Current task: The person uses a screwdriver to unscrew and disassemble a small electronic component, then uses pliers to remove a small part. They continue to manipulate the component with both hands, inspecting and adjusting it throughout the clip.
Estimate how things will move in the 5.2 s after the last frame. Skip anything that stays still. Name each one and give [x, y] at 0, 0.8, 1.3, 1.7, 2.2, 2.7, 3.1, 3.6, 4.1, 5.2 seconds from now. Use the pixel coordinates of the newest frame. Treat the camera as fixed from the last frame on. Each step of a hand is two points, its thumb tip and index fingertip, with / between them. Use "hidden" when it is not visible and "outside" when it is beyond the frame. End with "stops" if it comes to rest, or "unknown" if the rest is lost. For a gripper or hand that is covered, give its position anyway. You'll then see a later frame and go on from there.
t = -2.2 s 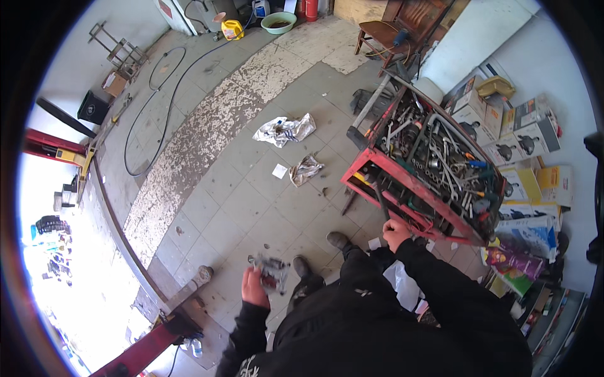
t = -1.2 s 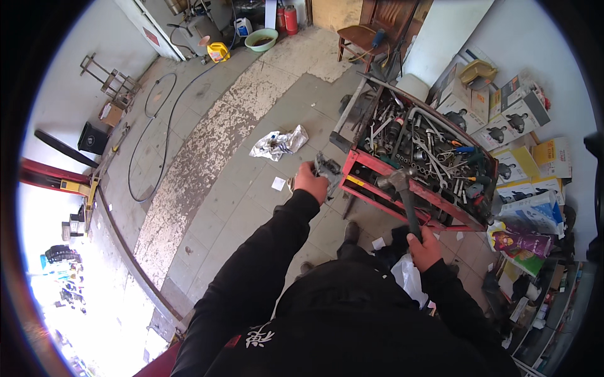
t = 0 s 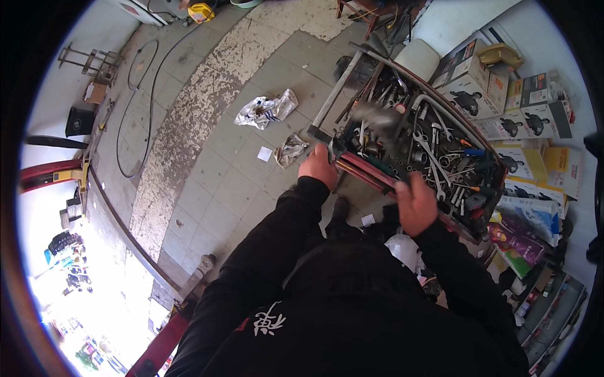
ball-peen hammer: [391, 144] [390, 147] [373, 155] [380, 147] [389, 148] [419, 163] [423, 143] [424, 142] [418, 139] [408, 138]
grey metal housing: [333, 152] [337, 151] [343, 155] [345, 157] [342, 150] [344, 151] [343, 154] stops
left hand: [332, 160]/[322, 153] [334, 155]/[323, 156] [337, 151]/[327, 154] [337, 155]/[332, 164] [338, 149]/[331, 156] [343, 153]/[336, 156] [338, 154]/[331, 156] [340, 155]/[334, 160] [339, 153]/[335, 161] [344, 160]/[338, 167]
right hand: [399, 182]/[403, 184] [404, 184]/[412, 190] [391, 187]/[401, 191] [399, 185]/[405, 186] [398, 188]/[401, 188] [402, 187]/[405, 183] [412, 186]/[414, 181] [410, 183]/[410, 183] [418, 183]/[417, 184] [411, 178]/[414, 181]

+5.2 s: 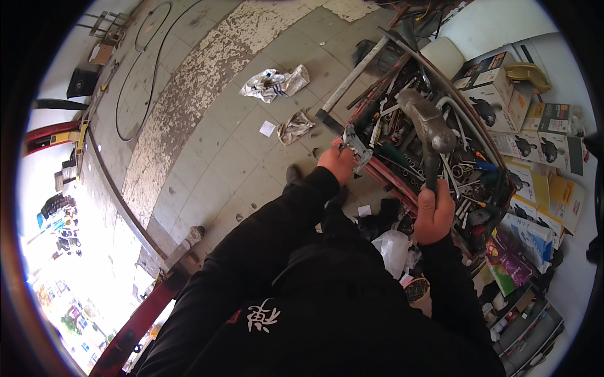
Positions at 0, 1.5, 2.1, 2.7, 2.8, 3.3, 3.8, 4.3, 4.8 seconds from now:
ball-peen hammer: [429, 143] hidden hidden hidden hidden hidden [445, 182] stops
grey metal housing: [356, 148] [348, 295] [287, 345] outside hidden hidden hidden hidden hidden
small copper coil component: hidden hidden hidden [310, 240] [314, 250] [322, 334] outside outside outside
left hand: [353, 151]/[345, 158] [367, 115]/[378, 99] [367, 153]/[375, 148] [307, 243]/[315, 239] [312, 253]/[319, 249] outside outside outside outside
right hand: [425, 188]/[426, 190] [336, 302]/[331, 300] [284, 346]/[281, 345] outside outside outside outside outside outside

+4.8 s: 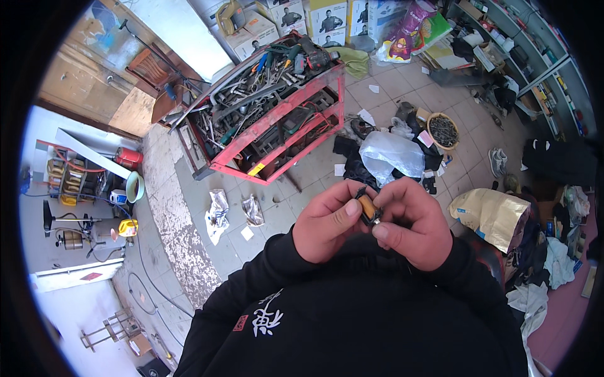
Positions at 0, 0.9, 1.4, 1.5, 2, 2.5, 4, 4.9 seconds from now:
small copper coil component: [368, 208] [396, 221] [391, 218] [390, 216] [391, 211] [389, 207] [379, 204] [372, 236]
left hand: [352, 202]/[373, 193] [395, 231]/[401, 207] [392, 237]/[396, 205] [392, 234]/[396, 204] [392, 229]/[392, 201] [393, 224]/[389, 202] [369, 209]/[383, 182] [372, 217]/[388, 197]
right hand: [379, 233]/[377, 206] [404, 237]/[407, 217] [397, 232]/[401, 213] [396, 227]/[399, 206] [393, 225]/[389, 215] [392, 223]/[392, 217] [395, 217]/[402, 214] [393, 227]/[395, 222]

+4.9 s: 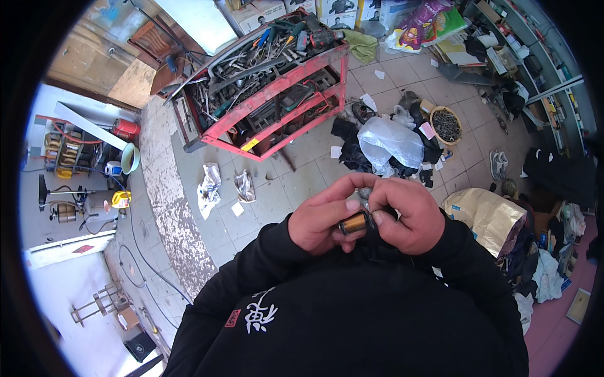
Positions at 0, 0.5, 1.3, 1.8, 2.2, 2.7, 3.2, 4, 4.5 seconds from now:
small copper coil component: [355, 223] [358, 218] [362, 216] [369, 217] [366, 224] [366, 219] [322, 202] [336, 38] hidden
left hand: [355, 203]/[377, 183] [352, 205]/[366, 183] [363, 236]/[367, 202] [371, 236]/[378, 208] [376, 240]/[369, 228] [368, 231]/[370, 232] [323, 212]/[312, 199] [238, 141]/[231, 135] [242, 80]/[237, 83]
right hand: [379, 215]/[381, 211] [384, 215]/[379, 202] [378, 222]/[383, 207] [375, 222]/[384, 208] [376, 221]/[383, 209] [379, 216]/[380, 206] [329, 208]/[326, 191] [333, 35]/[333, 36] [325, 21]/[327, 23]

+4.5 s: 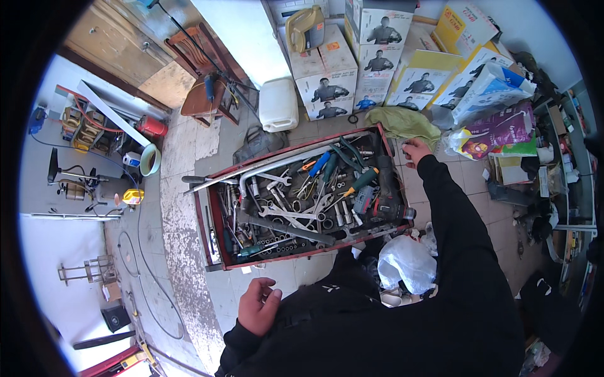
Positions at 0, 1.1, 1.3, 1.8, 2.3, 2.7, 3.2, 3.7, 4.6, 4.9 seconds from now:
small copper coil component: hidden [336, 212] [289, 260] [221, 304] [207, 317] [206, 318] [215, 318] [232, 328] [214, 309] [211, 311]
green-handled pliers: [347, 154] [347, 154] [347, 154] [347, 154] [347, 154] [347, 154] [347, 154] [347, 154] [357, 143] [364, 132]
left hand: [278, 293]/[272, 284] [302, 261]/[300, 232] [283, 285]/[275, 239] [222, 313]/[213, 286] [210, 325]/[204, 300] [205, 323]/[206, 299] [209, 321]/[219, 298] [218, 324]/[236, 312] [202, 301]/[219, 303] [197, 307]/[211, 300]
right hand: [401, 145]/[402, 144] [337, 223]/[330, 201] [290, 270]/[276, 250] [231, 312]/[214, 302] [218, 329]/[203, 315] [218, 333]/[200, 319] [226, 334]/[209, 320] [245, 331]/[226, 330] [360, 137]/[359, 128] [367, 136]/[369, 127]

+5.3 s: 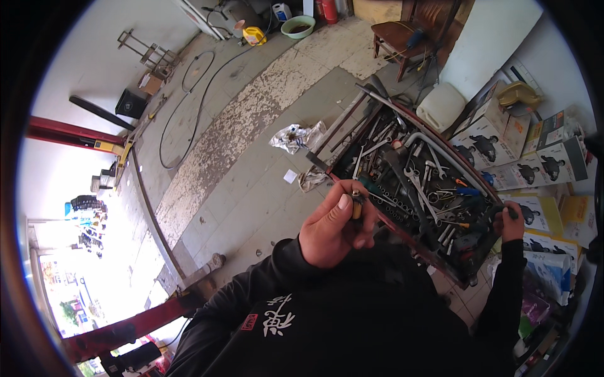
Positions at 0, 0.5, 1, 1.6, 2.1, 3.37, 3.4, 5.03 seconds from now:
small copper coil component: [356, 206] [348, 197] [339, 180] [338, 163] [344, 170] [341, 149] [341, 150] [347, 195]
green-handled pliers: [508, 210] [503, 224] [432, 234] [370, 215] [371, 219] [377, 211] [378, 211] [395, 233]
left hand: [339, 191]/[367, 194] [328, 173]/[366, 187] [324, 159]/[351, 168] [324, 143]/[347, 149] [327, 153]/[350, 160] [321, 132]/[340, 148] [322, 133]/[341, 147] [345, 185]/[355, 189]
right hand: [502, 215]/[502, 206] [502, 271]/[501, 236] [432, 279]/[414, 269] [383, 262]/[361, 254] [377, 258]/[376, 264] [379, 256]/[377, 248] [380, 256]/[378, 249] [402, 265]/[403, 253]

